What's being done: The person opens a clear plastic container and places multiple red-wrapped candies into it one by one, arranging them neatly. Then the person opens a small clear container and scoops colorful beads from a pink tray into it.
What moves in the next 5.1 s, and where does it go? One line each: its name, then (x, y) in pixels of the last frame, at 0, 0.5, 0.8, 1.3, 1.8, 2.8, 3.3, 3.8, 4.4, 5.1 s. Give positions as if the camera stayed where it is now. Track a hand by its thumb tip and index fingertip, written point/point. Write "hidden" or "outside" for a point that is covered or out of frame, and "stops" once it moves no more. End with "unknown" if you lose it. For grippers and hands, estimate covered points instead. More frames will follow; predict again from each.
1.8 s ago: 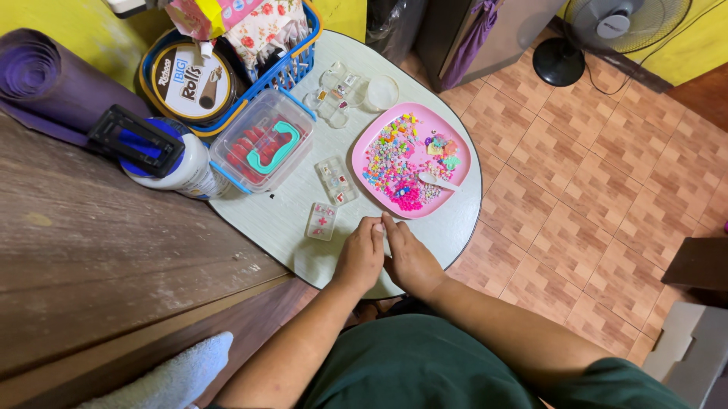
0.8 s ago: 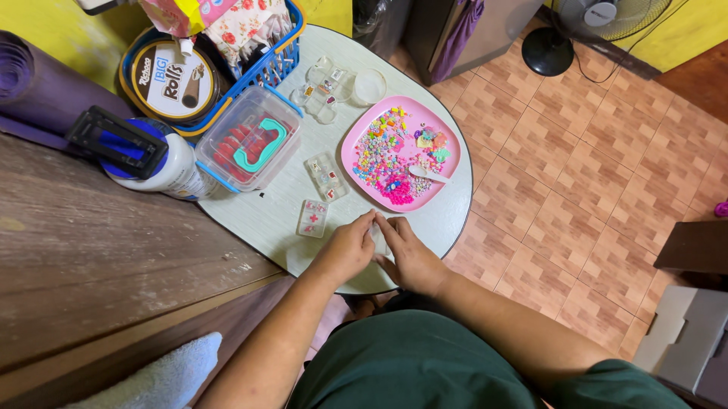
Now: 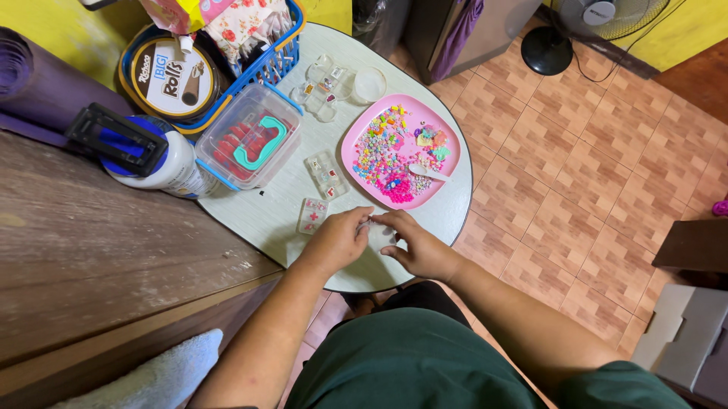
small clear cup with hinged lid: (379, 233) (383, 228) (385, 229) (392, 217) (373, 212) (365, 218) (372, 214) (383, 212) (376, 211) (367, 211)
pink bead: hidden hidden hidden hidden hidden hidden hidden (394, 207) (383, 212) (374, 211)
left hand: (366, 226)/(371, 206) (370, 211)/(364, 197) (372, 206)/(365, 198) (392, 256)/(349, 168) (377, 234)/(337, 173) (374, 238)/(338, 193) (378, 232)/(347, 188) (388, 229)/(361, 186) (383, 228)/(353, 191) (374, 229)/(341, 191)
right hand: (381, 255)/(373, 219) (401, 241)/(384, 213) (396, 245)/(378, 213) (413, 232)/(388, 202) (417, 213)/(416, 205) (410, 199)/(413, 196) (411, 189)/(409, 194) (400, 209)/(397, 205) (419, 200)/(416, 194) (401, 201)/(401, 198)

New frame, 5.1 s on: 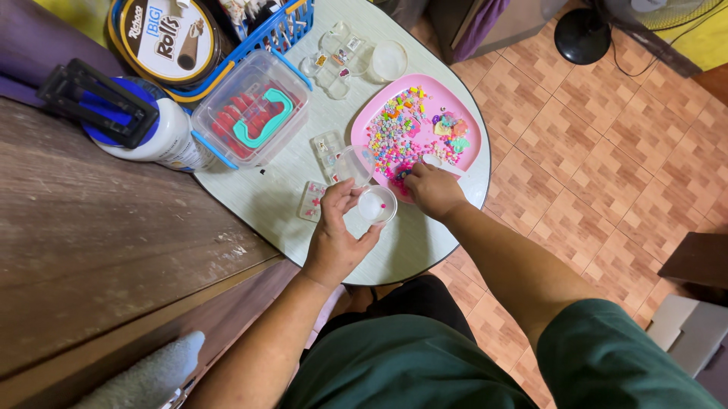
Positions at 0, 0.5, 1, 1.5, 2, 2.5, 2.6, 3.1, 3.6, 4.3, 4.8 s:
small clear cup with hinged lid: (377, 204) (405, 195) (430, 209) (487, 233) (602, 214) (604, 187) (594, 186) (562, 192) (554, 201) (547, 222) (560, 244)
green plastic stool: hidden hidden hidden hidden hidden hidden (499, 262) (434, 330) (436, 335) (453, 304) (491, 261)
pink bead: (383, 206) (412, 195) hidden hidden hidden hidden hidden hidden hidden hidden hidden
left hand: (382, 224)/(350, 181) (410, 220)/(366, 159) (429, 236)/(385, 168) (478, 257)/(467, 201) (585, 236)/(579, 184) (556, 225)/(551, 194) (521, 234)/(519, 222) (439, 317)/(428, 316) (442, 316)/(428, 313) (475, 270)/(460, 266) (491, 261)/(477, 246)
right hand: (410, 192)/(410, 189) (443, 199)/(439, 189) (468, 208)/(458, 198) (523, 234)/(513, 209) (593, 239)/(614, 189) (594, 201)/(620, 169) (586, 201)/(609, 171) (560, 204)/(573, 180) (552, 214)/(561, 190) (544, 235)/(556, 211) (553, 256)/(574, 230)

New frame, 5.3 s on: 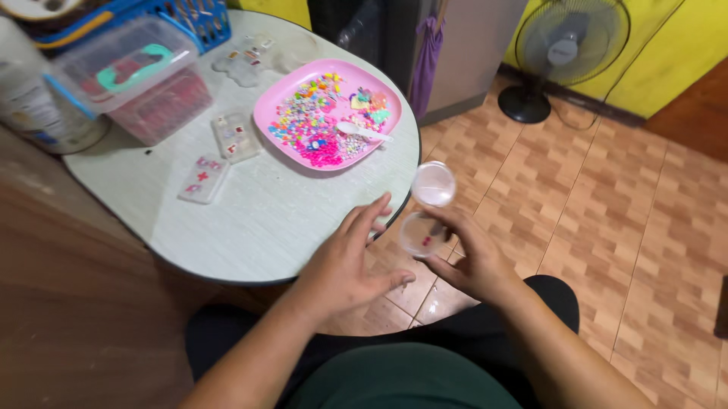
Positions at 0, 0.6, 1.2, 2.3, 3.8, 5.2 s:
small clear cup with hinged lid: (423, 234) (354, 225) (330, 218) (326, 241) (317, 226) (315, 228)
pink tray of colorful beads: (326, 115) (326, 115) (351, 142) (350, 178) stops
left hand: (413, 278)/(389, 190) (358, 247)/(342, 198) (342, 239)/(319, 207) (335, 261)/(313, 224) (332, 244)/(294, 209) (327, 244)/(293, 214)
right hand: (423, 261)/(429, 207) (373, 248)/(362, 215) (370, 201)/(366, 193) (352, 235)/(344, 226) (347, 214)/(344, 210) (365, 215)/(359, 210)

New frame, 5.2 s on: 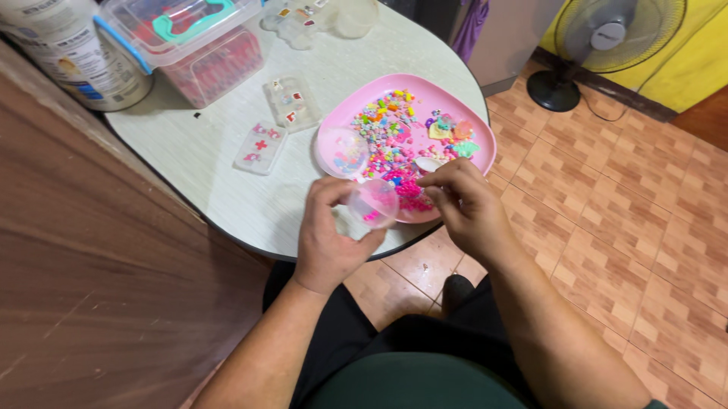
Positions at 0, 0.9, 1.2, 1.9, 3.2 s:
pink bead: hidden hidden (408, 188) (386, 191) hidden
right hand: (428, 191)/(422, 185) (407, 209)/(403, 199) (416, 191)/(409, 188) (401, 199)/(391, 189) (426, 187)/(418, 182)

